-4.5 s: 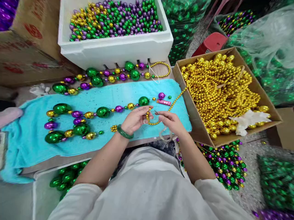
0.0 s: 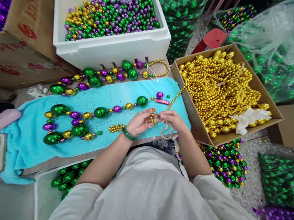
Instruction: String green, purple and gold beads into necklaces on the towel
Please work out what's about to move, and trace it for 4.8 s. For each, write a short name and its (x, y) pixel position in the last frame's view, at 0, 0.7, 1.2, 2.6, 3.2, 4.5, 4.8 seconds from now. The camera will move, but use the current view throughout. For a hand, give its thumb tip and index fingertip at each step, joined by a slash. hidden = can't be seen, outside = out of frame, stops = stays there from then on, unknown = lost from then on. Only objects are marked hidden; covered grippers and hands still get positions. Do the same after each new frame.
long strand of small gold beads: (168, 109) (168, 109) (169, 108) (168, 109) (168, 109) (160, 123) (157, 122)
small scissors with pale loop handles: (166, 128) (166, 128) (165, 126) (165, 126) (177, 117) stops
left hand: (153, 111)/(155, 110) (153, 111)/(157, 110) (154, 111)/(157, 110) (153, 110)/(155, 109) (144, 105)/(146, 103) (143, 107)/(145, 105) (142, 107)/(145, 105)
right hand: (160, 116)/(157, 116) (160, 116)/(157, 116) (160, 116)/(157, 116) (159, 114)/(157, 116) (157, 120)/(154, 113) (151, 115)/(150, 115) (150, 114)/(152, 115)

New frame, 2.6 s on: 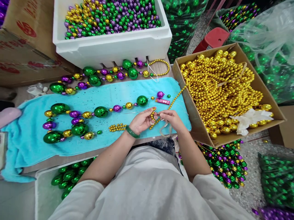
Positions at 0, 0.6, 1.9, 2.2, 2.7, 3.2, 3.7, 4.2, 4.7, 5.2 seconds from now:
long strand of small gold beads: (169, 109) (168, 109) (160, 123) (157, 122) (158, 120) (157, 119) (161, 123) (161, 123) (170, 107) (171, 107)
small scissors with pale loop handles: (165, 126) (176, 117) stops
left hand: (153, 110)/(155, 109) (144, 104)/(146, 103) (143, 107)/(145, 105) (142, 107)/(145, 104) (147, 110)/(150, 108) (150, 113)/(151, 109) (148, 113)/(148, 109) (148, 114)/(147, 111) (146, 113)/(146, 111) (146, 113)/(145, 111)
right hand: (159, 114)/(157, 116) (157, 120)/(154, 112) (151, 115)/(151, 115) (150, 114)/(152, 115) (153, 112)/(155, 112) (151, 111)/(154, 110) (151, 115)/(153, 116) stops

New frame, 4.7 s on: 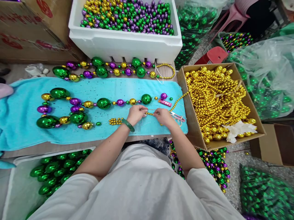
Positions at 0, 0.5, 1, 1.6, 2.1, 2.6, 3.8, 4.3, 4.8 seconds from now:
long strand of small gold beads: (172, 109) (172, 109) (170, 111) (168, 114) (168, 115) (169, 112) (169, 112) (163, 127) (167, 117)
thin white thread: (142, 122) (141, 122) (142, 122) (142, 122) hidden hidden hidden (154, 110) (155, 111)
right hand: (154, 114)/(153, 115) (154, 115)/(153, 114) (148, 113)/(146, 112) (148, 114)/(145, 114) (148, 114)/(145, 114) (150, 111)/(148, 113) (150, 113)/(148, 111) (168, 111)/(166, 110) (183, 118)/(182, 115)

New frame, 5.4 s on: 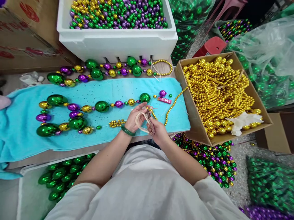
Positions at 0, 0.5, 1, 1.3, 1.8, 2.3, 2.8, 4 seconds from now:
long strand of small gold beads: (167, 114) (167, 115) (167, 114) (167, 114) (167, 114) (167, 115) (167, 115) (175, 104)
small scissors with pale loop handles: (144, 121) (145, 120) (142, 121) (142, 122) (142, 123) (143, 125) (176, 113) (182, 116)
thin white thread: hidden hidden hidden hidden hidden hidden (142, 120) (153, 110)
left hand: (148, 110)/(147, 103) (147, 109)/(147, 103) (147, 110)/(146, 105) (147, 110)/(145, 104) (148, 111)/(145, 104) (145, 109)/(144, 105) (145, 112)/(148, 106) (151, 113)/(151, 112)
right hand: (150, 116)/(148, 120) (149, 113)/(148, 118) (148, 114)/(147, 118) (148, 115)/(147, 118) (148, 116)/(146, 115) (148, 118)/(147, 117) (176, 112)/(177, 108) (164, 113)/(161, 114)

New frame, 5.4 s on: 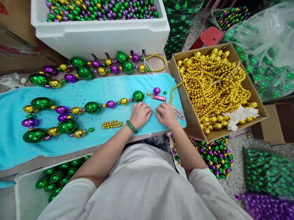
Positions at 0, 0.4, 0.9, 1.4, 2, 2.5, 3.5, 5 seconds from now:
long strand of small gold beads: (171, 101) (167, 112) (160, 111) stops
thin white thread: hidden (146, 120) (137, 116) (131, 117) (127, 111) (117, 112) (115, 127) (119, 121)
left hand: (152, 112)/(152, 113) (147, 110)/(148, 112) (130, 106)/(133, 106) (114, 107)/(116, 107) (95, 111)/(97, 110) (88, 120)/(91, 118) (105, 129)/(110, 124) (101, 123)/(104, 121)
right hand: (157, 112)/(156, 112) (167, 106)/(165, 107) (165, 105)/(163, 103) (148, 112)/(146, 112) (153, 104)/(152, 104) (140, 115)/(142, 116) (121, 126)/(124, 126) (131, 97)/(131, 91)

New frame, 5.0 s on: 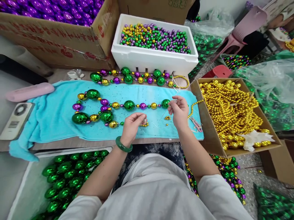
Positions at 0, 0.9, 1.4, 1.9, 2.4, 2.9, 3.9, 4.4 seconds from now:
thin white thread: (157, 118) (157, 122) (151, 129) (156, 127) (156, 130) stops
thin beading needle: hidden hidden hidden (146, 120) (151, 120) (152, 120) (155, 121) (155, 123)
left hand: (146, 115)/(145, 116) (148, 119)/(148, 118) (150, 118)/(150, 113) (150, 120)/(150, 117) (153, 124)/(155, 123) (153, 125)/(156, 123) (155, 127)/(158, 125) (155, 127)/(158, 126)
right hand: (171, 102)/(170, 97) (164, 123)/(162, 118) (151, 124)/(152, 123) (161, 119)/(161, 116) (158, 121)/(158, 120) stops

